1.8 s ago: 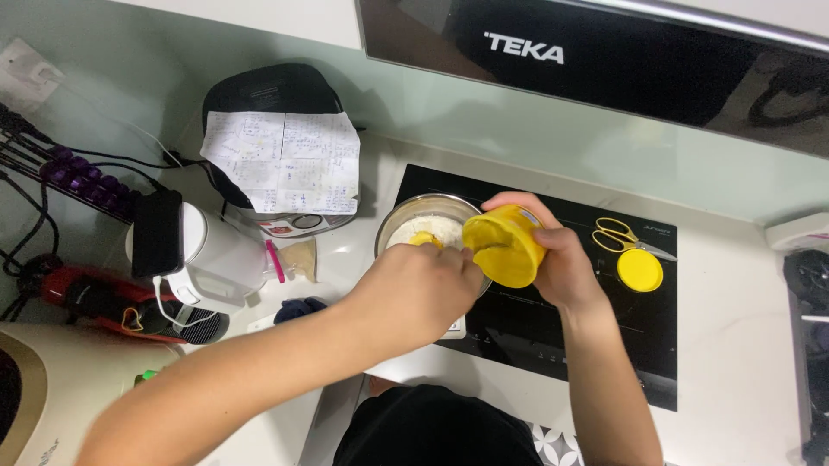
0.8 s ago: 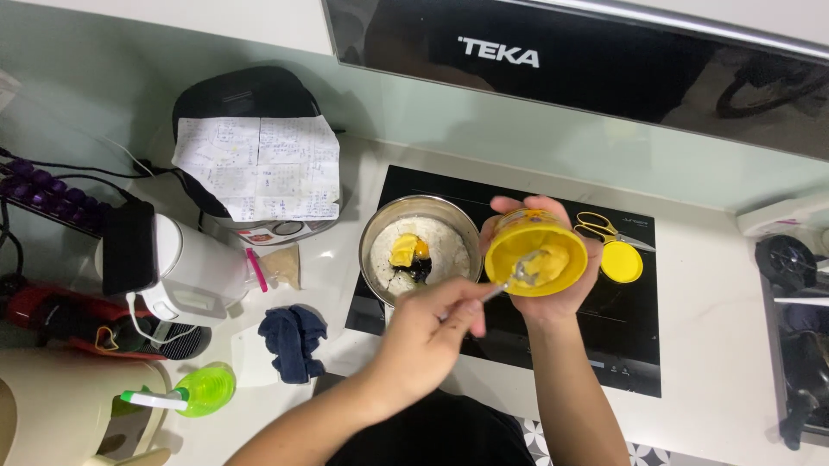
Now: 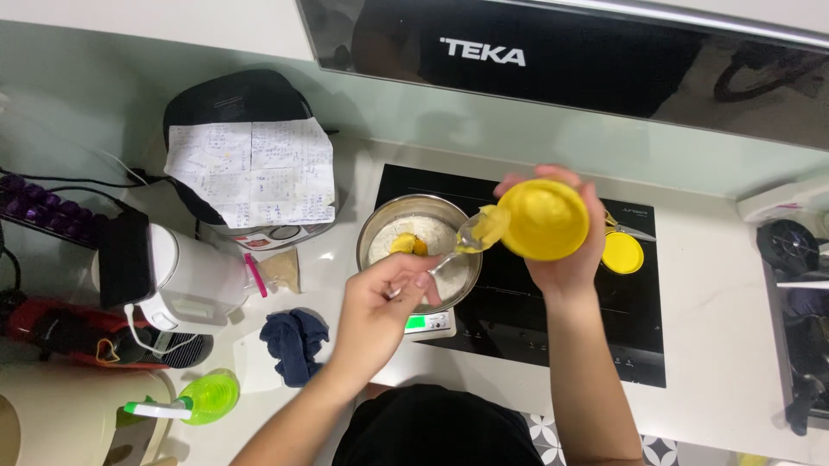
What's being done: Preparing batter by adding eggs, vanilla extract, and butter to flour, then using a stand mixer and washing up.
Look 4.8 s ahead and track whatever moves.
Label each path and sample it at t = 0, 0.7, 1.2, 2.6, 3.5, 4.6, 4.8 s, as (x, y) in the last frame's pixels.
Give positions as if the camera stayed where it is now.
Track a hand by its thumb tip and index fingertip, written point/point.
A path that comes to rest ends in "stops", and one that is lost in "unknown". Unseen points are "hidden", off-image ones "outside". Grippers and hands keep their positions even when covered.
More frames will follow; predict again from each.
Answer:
yellow margarine tub: (544, 219) (560, 223) (534, 260) (534, 260) (559, 266) (543, 265) (551, 259)
metal spoon: (453, 254) (437, 258) (390, 262) (355, 237) (484, 290) (520, 261) (519, 279)
left hand: (428, 283)/(443, 263) (406, 289)/(422, 273) (373, 292)/(384, 279) (338, 268)/(342, 251) (418, 324)/(434, 293) (484, 351)/(504, 296) (472, 354)/(490, 300)
right hand: (592, 185)/(540, 171) (585, 225)/(572, 205) (507, 276)/(524, 242) (527, 281)/(565, 213) (616, 275)/(558, 175) (612, 222)/(534, 172) (607, 220)/(538, 173)

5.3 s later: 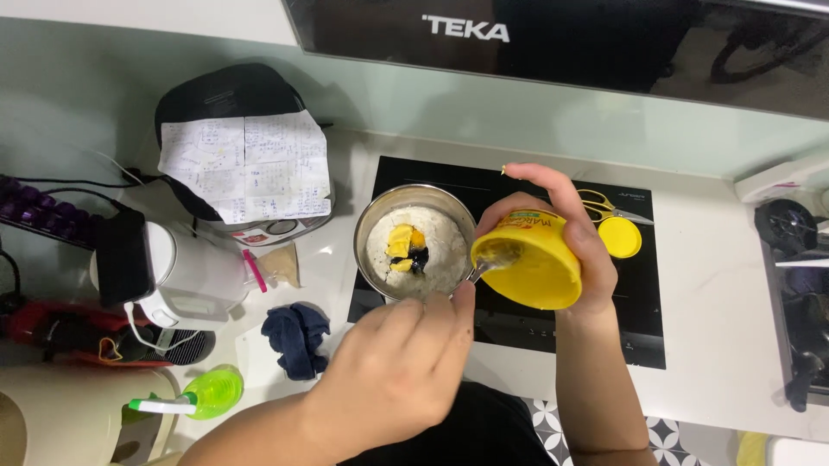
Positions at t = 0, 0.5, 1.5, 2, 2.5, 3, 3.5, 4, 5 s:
yellow margarine tub: (527, 259) (530, 252) (537, 256) (529, 268) (514, 262) (554, 269) (551, 258) (521, 263) (524, 265)
metal spoon: (482, 267) (485, 241) (498, 255) (506, 276) (483, 296) (535, 296) (514, 294) (491, 261) (505, 280)
left hand: (453, 352)/(474, 291) (431, 306)/(464, 257) (447, 312)/(473, 279) (466, 320)/(485, 285) (450, 326)/(468, 298) (491, 348)/(512, 306) (472, 320)/(496, 313) (431, 295)/(466, 254) (451, 321)/(481, 282)
right hand: (576, 231)/(510, 172) (590, 210)/(506, 177) (553, 202)/(510, 197) (521, 214)/(487, 224) (541, 278)/(502, 188) (598, 307)/(613, 191) (576, 293)/(619, 198) (524, 210)/(477, 243) (557, 227)/(509, 191)

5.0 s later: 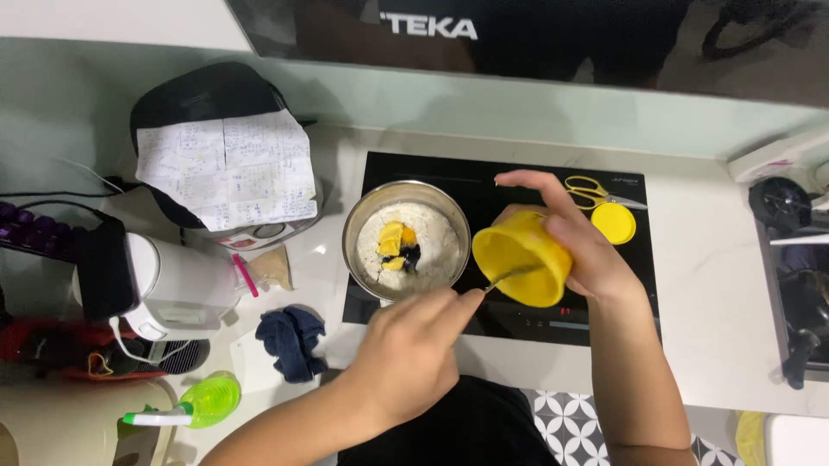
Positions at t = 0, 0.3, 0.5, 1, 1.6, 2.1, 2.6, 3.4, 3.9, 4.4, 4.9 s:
yellow margarine tub: (522, 259) (542, 215) (549, 247) (565, 249) stops
metal spoon: (503, 276) (408, 237) (372, 263) (361, 264) (334, 264) (365, 247) (539, 266) stops
dark blue cloth: (290, 342) (290, 342) (290, 342) (290, 342) (290, 342) (290, 342) (290, 342) (290, 342) outside outside outside
left hand: (448, 321)/(477, 280) (384, 269)/(397, 255) (349, 290)/(361, 276) (348, 292)/(360, 278) (329, 298)/(341, 283) (355, 270)/(364, 250) (503, 283)/(508, 276) (406, 391)/(404, 385) (255, 422)/(243, 434) outside outside
right hand: (554, 218)/(505, 182) (547, 237)/(573, 174) (543, 262)/(579, 225) (436, 295)/(425, 248) (410, 264)/(393, 230) (431, 278)/(413, 243) (577, 294)/(658, 257) (551, 264)/(625, 223) (371, 396)/(338, 386) outside outside

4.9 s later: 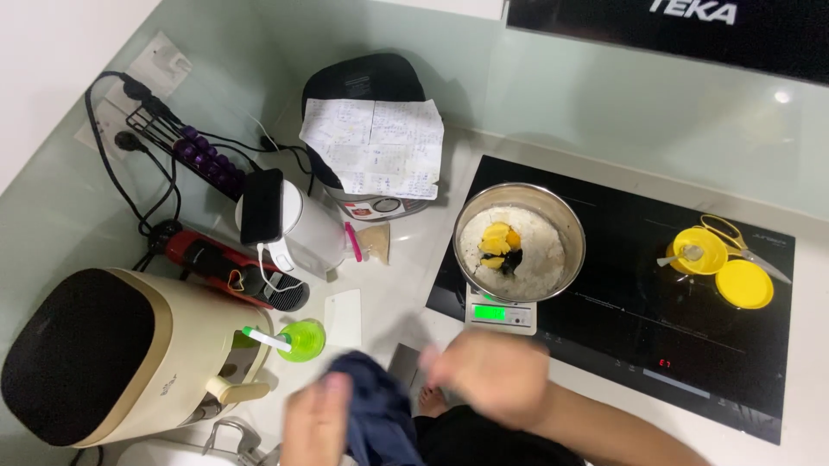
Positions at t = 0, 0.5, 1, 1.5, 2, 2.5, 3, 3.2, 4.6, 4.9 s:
steel mixing bowl with ingredients: (519, 242) (519, 242) (519, 242) (519, 242) (519, 242) (501, 256) (422, 356) outside outside outside
dark blue cloth: (373, 408) (398, 346) (422, 349) (437, 337) (387, 298) stops
left hand: (347, 388)/(357, 389) (383, 329)/(394, 311) (427, 353)/(416, 310) (442, 341)/(423, 314) (393, 281)/(376, 272) (448, 270)/(433, 273) (391, 439)/(383, 443) outside outside outside
right hand: (437, 385)/(428, 375) (411, 324)/(388, 334) (408, 316)/(398, 318) (424, 339)/(389, 327) (554, 297)/(561, 292) (555, 253)/(559, 239) (454, 303)/(445, 287) (347, 401)/(335, 389) outside outside

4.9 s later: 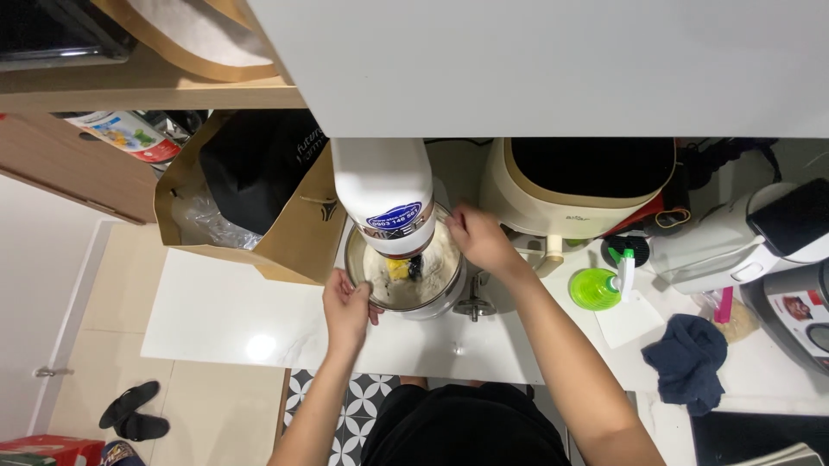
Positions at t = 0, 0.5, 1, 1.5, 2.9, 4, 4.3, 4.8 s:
steel mixing bowl with ingredients: (405, 268) (404, 270) (403, 274) (381, 277) stops
metal dough hook: (474, 298) (474, 298) (474, 298) (479, 301) (355, 278) (350, 257) (340, 255) (320, 250)
white stand mixer: (385, 183) (385, 183) (385, 183) (385, 183) (354, 130) (352, 142) stops
left hand: (368, 282)/(355, 287) (372, 284)/(360, 290) (360, 265)/(348, 267) (355, 268)/(344, 277) (362, 279)/(364, 263) (359, 241)/(361, 241) (349, 234)/(357, 230) (355, 246)/(363, 253)
right hand: (447, 220)/(460, 226) (449, 224)/(457, 230) (456, 241)/(462, 251) (489, 323)/(484, 309) (369, 177)/(360, 120) (407, 236)/(401, 236) (397, 248)/(390, 244) (410, 213)/(401, 209)

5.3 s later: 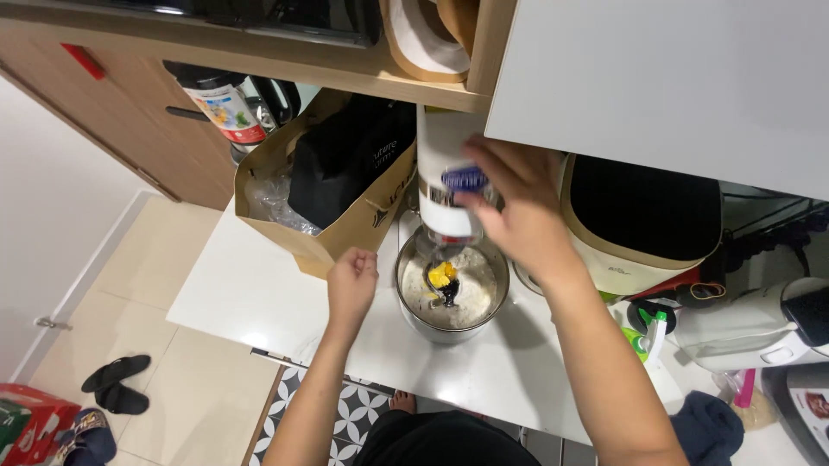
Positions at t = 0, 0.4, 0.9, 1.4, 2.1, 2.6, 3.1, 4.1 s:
dark blue cloth: (707, 428) (707, 428) (707, 428) (707, 428) (707, 428) (707, 428) (707, 428) (730, 426)
white stand mixer: (451, 172) (455, 199) (457, 209) (449, 227) (428, 218) (428, 210) stops
left hand: (373, 257)/(375, 261) (390, 221)/(393, 224) (498, 272)/(500, 239) (484, 275)/(481, 237) (451, 264)/(444, 228) (416, 334)/(416, 320) (404, 378)/(401, 371) (509, 444)/(499, 442)
right hand: (460, 203)/(470, 154) (453, 276)/(465, 235) (474, 342)/(491, 318) (461, 344)/(480, 323) (473, 242)/(465, 225) (477, 211)/(473, 212) (470, 206)/(468, 209) (686, 427)/(729, 433)

